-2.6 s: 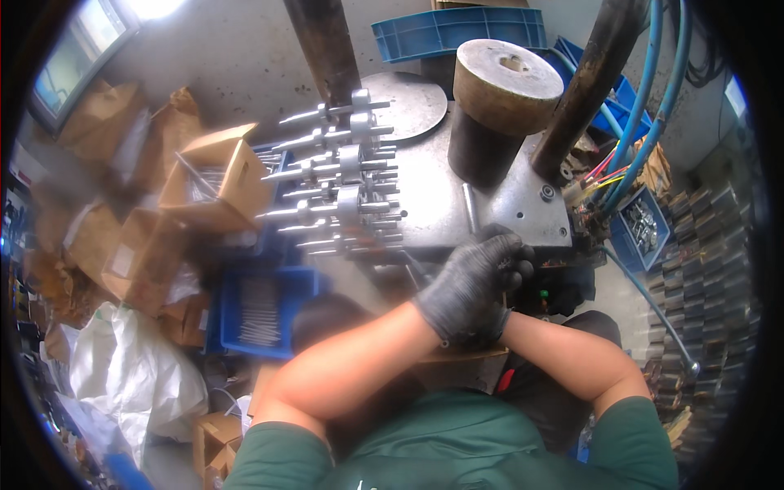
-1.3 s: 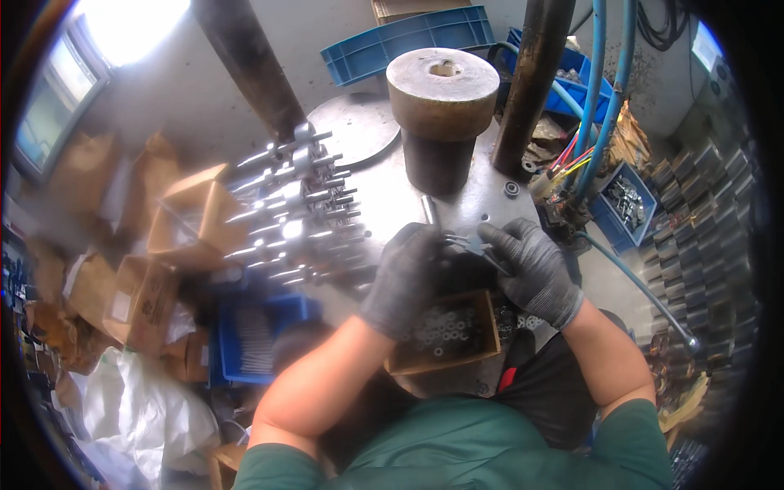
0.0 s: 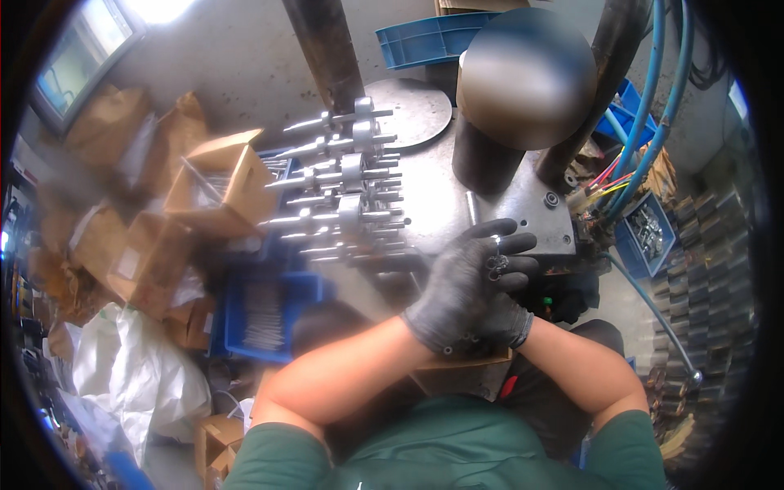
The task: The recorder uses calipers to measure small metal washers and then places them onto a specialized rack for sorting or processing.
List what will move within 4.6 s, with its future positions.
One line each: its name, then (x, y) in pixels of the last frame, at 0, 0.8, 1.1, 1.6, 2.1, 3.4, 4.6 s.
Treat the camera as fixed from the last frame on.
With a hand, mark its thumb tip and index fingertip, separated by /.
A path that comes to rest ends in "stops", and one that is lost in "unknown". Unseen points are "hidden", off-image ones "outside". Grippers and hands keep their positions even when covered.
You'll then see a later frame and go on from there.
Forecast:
metal circlip pliers: hidden hidden hidden hidden (534, 254) (519, 254) (433, 269)
left hand: (496, 236)/(507, 225) (498, 240)/(509, 227) (495, 233)/(504, 227) (488, 219)/(486, 211) (479, 236)/(479, 229) (488, 232)/(483, 234) (448, 288)/(437, 290)
right hand: (448, 305)/(433, 282) (438, 291)/(413, 280) (434, 292)/(408, 283) (439, 315)/(427, 281) (543, 278)/(539, 229) (544, 270)/(529, 237) (436, 298)/(425, 246)

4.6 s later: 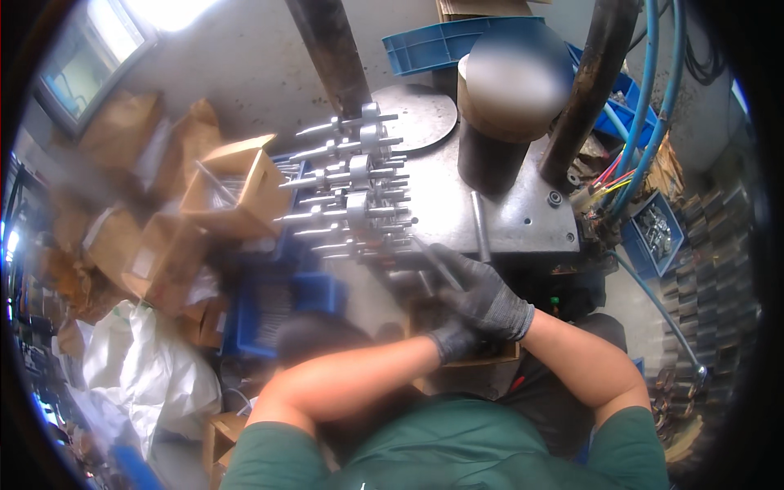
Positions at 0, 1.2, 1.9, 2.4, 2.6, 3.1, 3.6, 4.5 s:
metal circlip pliers: (439, 266) (430, 269) (428, 271) (427, 276) (432, 276) (547, 249) (515, 264) (510, 258)
left hand: (456, 288)/(445, 290) (470, 289)/(489, 294) (478, 288)/(494, 295) (481, 288)/(493, 293) (486, 288)/(496, 291) (495, 270)/(495, 266) (485, 269)/(481, 263) (470, 255)/(473, 249)
right hand: (442, 294)/(431, 244) (428, 291)/(422, 237) (423, 293)/(420, 241) (418, 310)/(403, 274) (423, 312)/(415, 262) (535, 288)/(540, 219) (537, 287)/(524, 251) (533, 280)/(517, 241)

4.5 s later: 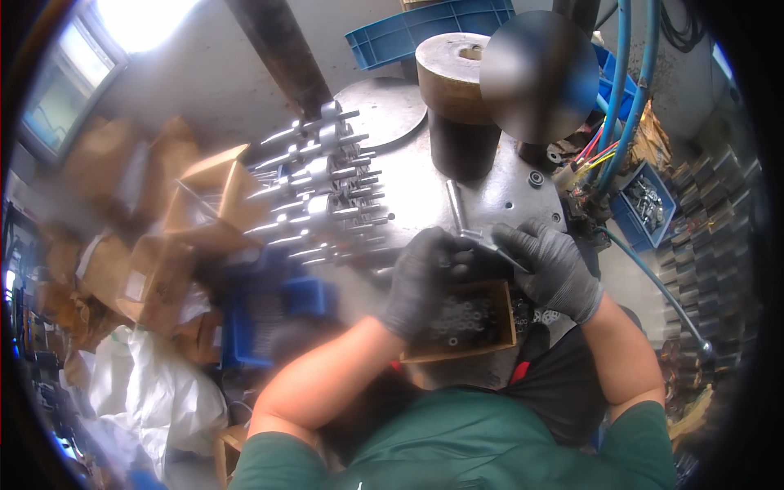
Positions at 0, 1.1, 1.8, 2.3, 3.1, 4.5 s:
metal circlip pliers: (492, 246) (404, 250) (402, 261) (424, 268) (489, 291) (505, 258)
left hand: (450, 246)/(453, 240) (468, 278)/(484, 274) (459, 263)/(490, 272) (478, 268)/(496, 271) (479, 259)/(501, 258) (470, 242)/(469, 242)
right hand: (519, 267)/(498, 228) (403, 279)/(393, 222) (395, 293)/(388, 229) (417, 312)/(405, 251) (509, 289)/(505, 275) (530, 283)/(514, 242)

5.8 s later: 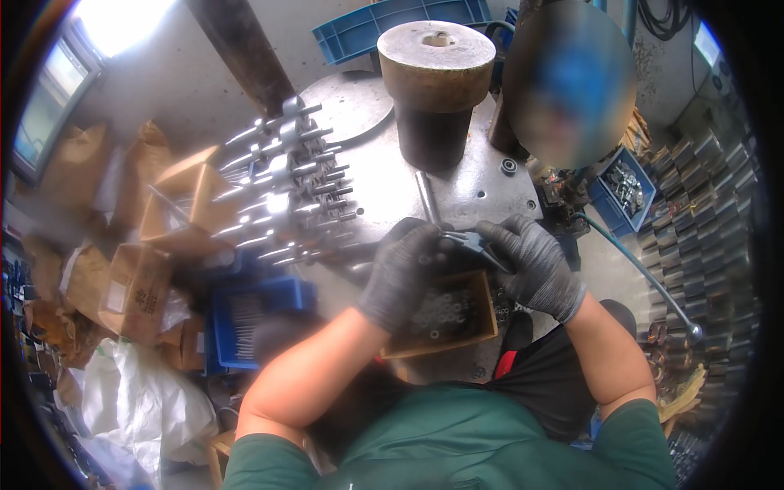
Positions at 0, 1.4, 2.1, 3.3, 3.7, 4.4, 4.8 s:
metal circlip pliers: (475, 245) (415, 226) (370, 203) (356, 212) (431, 199) (472, 246) (470, 244)
left hand: (433, 231)/(432, 232) (463, 267)/(479, 264) (474, 288)/(483, 273) (475, 305)/(482, 298) (467, 266)/(480, 266) (431, 233)/(432, 232) (432, 235)/(429, 236)
right hand: (503, 270)/(481, 226) (427, 262)/(410, 209) (370, 240)/(350, 186) (353, 252)/(334, 227) (433, 250)/(422, 189) (500, 271)/(482, 230) (499, 270)/(479, 229)

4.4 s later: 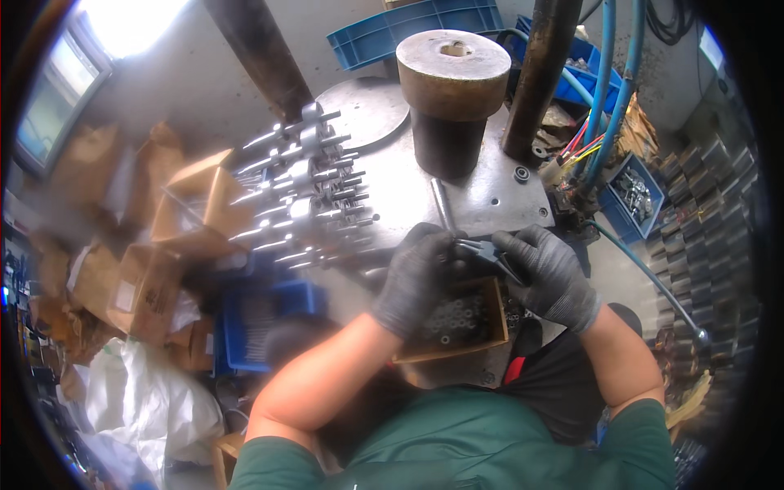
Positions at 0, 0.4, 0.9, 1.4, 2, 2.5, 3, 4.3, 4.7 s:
metal circlip pliers: (486, 252) (484, 251) (483, 229) (396, 229) (392, 226) (382, 231) (489, 210) (486, 250) (463, 227)
left hand: (446, 240)/(447, 239) (448, 241)/(444, 242) (460, 265)/(465, 255) (487, 310)/(495, 304) (491, 319)/(490, 310) (475, 311)/(484, 307) (477, 272)/(483, 269) (448, 236)/(447, 241) (482, 291)/(489, 281)
right hand: (513, 278)/(496, 237) (511, 276)/(493, 236) (490, 263)/(474, 214) (407, 265)/(390, 217) (401, 262)/(382, 210) (377, 274)/(356, 239) (491, 261)/(478, 198) (522, 270)/(495, 234) (469, 260)/(456, 216)

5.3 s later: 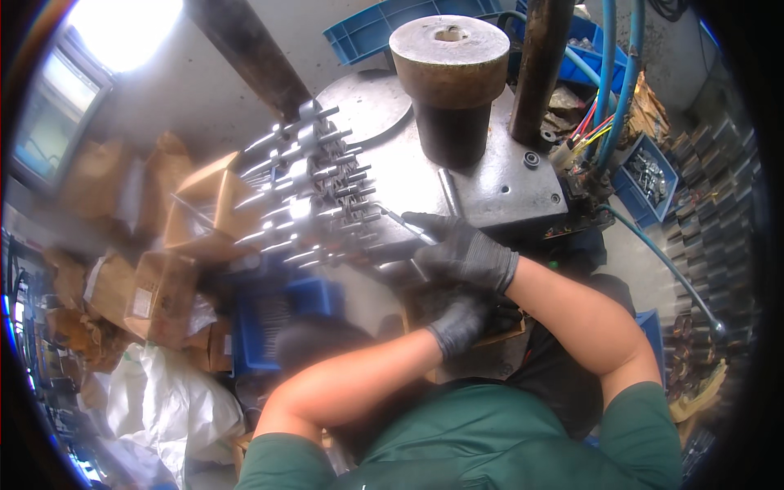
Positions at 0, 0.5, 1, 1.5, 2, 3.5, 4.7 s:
metal circlip pliers: (413, 228) (404, 229) (394, 236) (493, 212) (486, 291) (544, 231) (538, 238)
small dark retaining ring: hidden hidden hidden hidden (489, 259) (515, 266) hidden
left hand: (506, 309)/(511, 298) (501, 303)/(505, 293) (492, 302)/(499, 292) (489, 254)/(511, 262) (466, 237)/(505, 244) (511, 272)/(509, 261) (516, 269)/(516, 270)
right hand: (420, 259)/(406, 220) (415, 264)/(398, 218) (396, 268)/(380, 239) (479, 260)/(472, 229) (508, 293)/(496, 277) (528, 262)/(525, 247) (523, 269)/(520, 247)

